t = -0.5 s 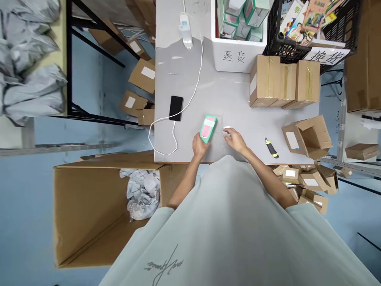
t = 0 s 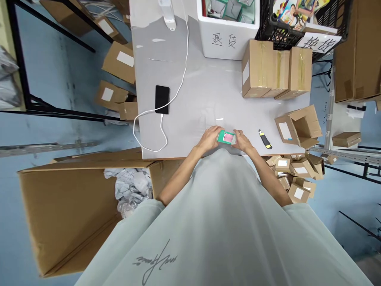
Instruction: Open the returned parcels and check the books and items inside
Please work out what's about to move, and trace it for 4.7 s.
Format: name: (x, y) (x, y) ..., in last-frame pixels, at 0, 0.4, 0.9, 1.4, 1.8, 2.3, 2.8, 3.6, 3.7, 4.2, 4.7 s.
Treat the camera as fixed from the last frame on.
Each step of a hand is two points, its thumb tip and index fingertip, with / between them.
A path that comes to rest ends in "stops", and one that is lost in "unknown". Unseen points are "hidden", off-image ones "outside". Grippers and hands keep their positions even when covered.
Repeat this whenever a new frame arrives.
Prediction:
green and pink product box: (226, 137) (231, 130) (244, 125) (246, 127) (247, 127) (240, 126) (240, 126) (243, 127) stops
left hand: (217, 142)/(225, 131) (232, 137)/(227, 116) (238, 141)/(236, 129) (243, 146)/(237, 128) (240, 145)/(237, 135) (241, 146)/(231, 133) (238, 144)/(233, 136) (238, 145)/(234, 136) (238, 144)/(232, 136) (239, 141)/(231, 132) (240, 145)/(233, 135)
right hand: (232, 147)/(232, 131) (231, 144)/(233, 133) (244, 136)/(236, 133) (251, 119)/(257, 107) (253, 116)/(252, 104) (244, 119)/(252, 107) (247, 120)/(247, 109) (249, 122)/(249, 108) (249, 122)/(247, 109) (247, 122)/(250, 111) (251, 124)/(247, 114)

